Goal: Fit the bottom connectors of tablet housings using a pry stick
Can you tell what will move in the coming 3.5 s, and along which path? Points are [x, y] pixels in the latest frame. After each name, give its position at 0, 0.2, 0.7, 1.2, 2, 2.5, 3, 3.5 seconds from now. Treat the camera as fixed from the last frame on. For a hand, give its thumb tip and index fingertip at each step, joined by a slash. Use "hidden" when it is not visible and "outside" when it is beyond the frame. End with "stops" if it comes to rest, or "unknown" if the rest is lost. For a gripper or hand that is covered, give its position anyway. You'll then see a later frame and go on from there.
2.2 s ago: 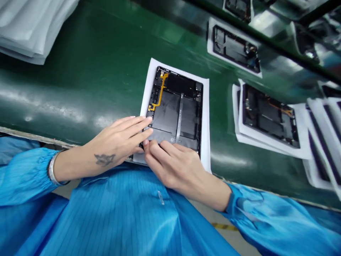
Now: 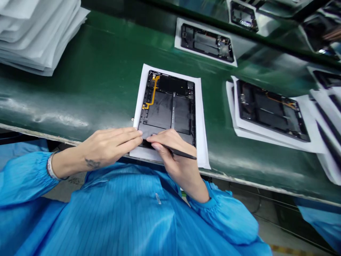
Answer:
black pry stick: [173, 150] [177, 149] [171, 151] [173, 151] [172, 149] [173, 151] [190, 160] [186, 175]
left hand: [126, 143]/[140, 141] [131, 144]/[140, 140] [127, 142]/[140, 140] [131, 143]/[139, 141] [129, 141]/[139, 141] [134, 144]/[138, 141] [130, 141]/[138, 140] [147, 148]/[150, 144]
right hand: [154, 144]/[146, 144] [157, 143]/[149, 143] [152, 143]/[144, 144] [153, 144]/[146, 145] [154, 143]/[146, 144] [152, 145]/[146, 145] [169, 148]/[162, 149] [166, 159]/[157, 156]

